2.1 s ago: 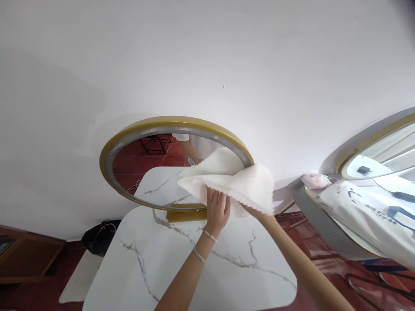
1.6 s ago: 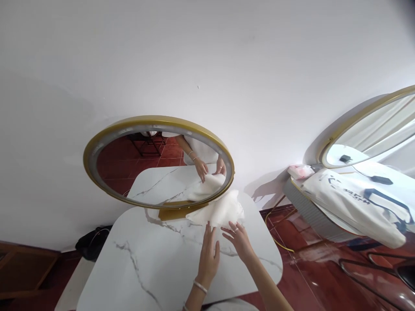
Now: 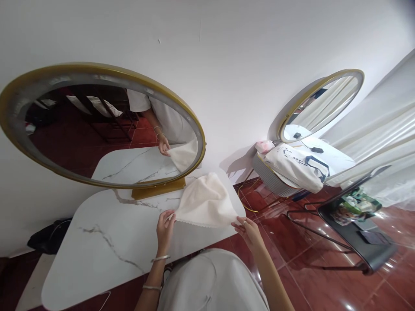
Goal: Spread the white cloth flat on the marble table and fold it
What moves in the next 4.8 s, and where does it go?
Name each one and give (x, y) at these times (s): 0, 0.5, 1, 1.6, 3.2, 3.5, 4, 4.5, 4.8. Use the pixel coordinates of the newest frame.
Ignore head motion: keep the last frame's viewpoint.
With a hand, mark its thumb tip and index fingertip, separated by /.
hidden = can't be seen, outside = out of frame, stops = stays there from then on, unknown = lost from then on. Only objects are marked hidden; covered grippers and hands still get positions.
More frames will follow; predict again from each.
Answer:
white cloth: (206, 202) (207, 204) (205, 204) (207, 186) (221, 246) (212, 217) (207, 215) (204, 210) (205, 204)
left hand: (175, 214)/(171, 212) (173, 225)/(170, 221) (170, 225)/(171, 226) (167, 188)/(170, 186) (158, 255)/(152, 262) (180, 194)/(185, 197) (192, 203)/(190, 195) (185, 193)/(189, 191) (195, 189)/(192, 181)
right hand: (237, 217)/(239, 222) (239, 224)/(242, 227) (238, 223)/(241, 225) (246, 179)/(247, 179) (283, 227)/(284, 225) (233, 182)/(235, 185) (210, 200)/(211, 189) (208, 194)/(207, 186) (197, 190)/(196, 180)

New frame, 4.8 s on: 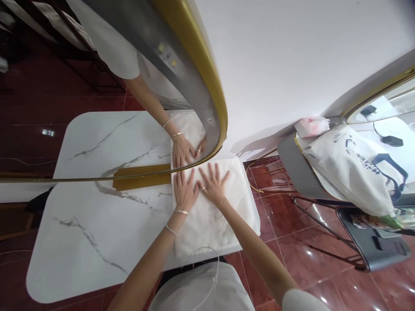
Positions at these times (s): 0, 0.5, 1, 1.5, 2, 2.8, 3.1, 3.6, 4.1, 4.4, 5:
white cloth: (209, 207) (210, 194) (215, 187) (213, 207) (219, 178) (217, 214) (218, 213) (194, 216) (183, 219) (190, 221) (135, 235)
left hand: (197, 183)/(193, 170) (202, 176)/(197, 165) (212, 166)/(207, 154) (206, 229)/(204, 211) (215, 190)/(211, 175) (187, 187)/(193, 180) (208, 194)/(200, 180) (180, 197)/(170, 183) (171, 197)/(177, 183) (183, 208)/(174, 193) (118, 241)/(116, 225)
right hand: (199, 182)/(199, 169) (216, 170)/(222, 158) (220, 160)/(226, 150) (224, 216)/(230, 199) (231, 181)/(236, 167) (229, 221)/(236, 206) (230, 208)/(236, 193) (204, 215)/(207, 197) (193, 219)/(196, 203) (195, 200)/(202, 186) (126, 207)/(129, 189)

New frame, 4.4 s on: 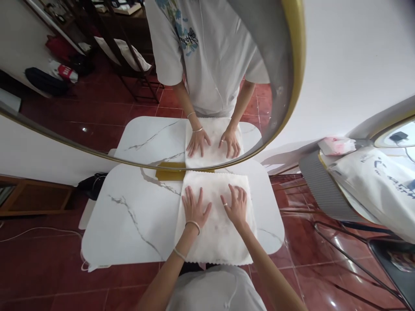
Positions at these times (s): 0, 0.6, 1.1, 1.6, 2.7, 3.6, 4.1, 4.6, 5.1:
white cloth: (215, 216) (167, 220) (187, 217) (136, 219) (140, 200) (130, 207) (146, 230) (161, 230) (170, 228)
left hand: (209, 203)/(202, 188) (152, 223)/(151, 209) (185, 235)/(183, 215) (132, 230)/(132, 215) (138, 187)/(140, 175) (111, 207)/(107, 198) (129, 241)/(126, 227) (144, 207)/(145, 199) (163, 201)/(177, 195)
right hand: (222, 197)/(228, 185) (162, 194)/(166, 179) (191, 201)/(196, 187) (140, 200)/(146, 185) (140, 182)/(143, 172) (119, 204)/(120, 200) (134, 263)/(135, 236) (152, 249)/(157, 227) (176, 227)/(173, 219)

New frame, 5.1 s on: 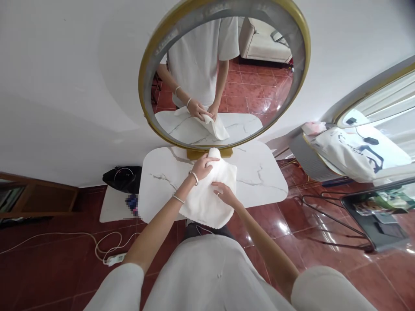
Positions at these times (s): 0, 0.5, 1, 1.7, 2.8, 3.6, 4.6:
white cloth: (211, 192) (248, 174) (258, 185) (261, 175) (268, 73) (251, 90) (200, 91)
left hand: (206, 170)/(215, 165) (250, 159)/(262, 156) (272, 160)/(271, 142) (238, 142)/(229, 143) outside (298, 20)/(288, 31) (151, 31)/(153, 40)
right hand: (213, 193)/(208, 189) (261, 168)/(270, 155) (276, 176)/(274, 174) (295, 171)/(294, 173) outside (303, 53)/(288, 49) (199, 84)/(178, 69)

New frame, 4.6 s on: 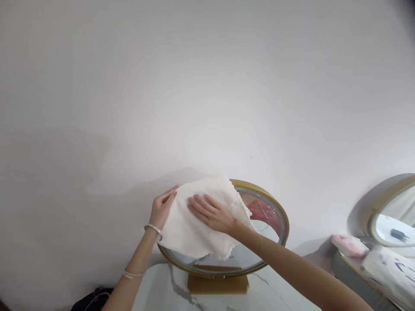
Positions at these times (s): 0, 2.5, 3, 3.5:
white cloth: (202, 219) (215, 204) (219, 274) (221, 232)
left hand: (178, 191)/(179, 189) (208, 209)/(203, 193) (212, 288)/(212, 276) (217, 231)/(218, 217)
right hand: (202, 214)/(189, 207) (213, 213)/(210, 189) unknown

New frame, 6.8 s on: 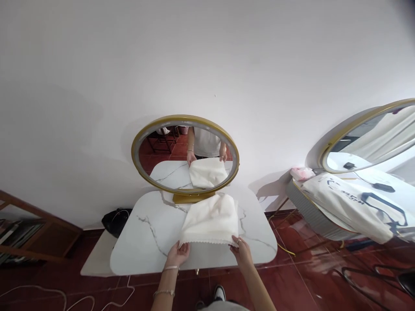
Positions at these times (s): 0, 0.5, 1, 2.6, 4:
white cloth: (211, 220) (216, 236) (243, 282) (234, 214) (238, 219)
left hand: (179, 236)/(180, 233) (174, 241)/(173, 239) (194, 244)/(192, 240) unknown

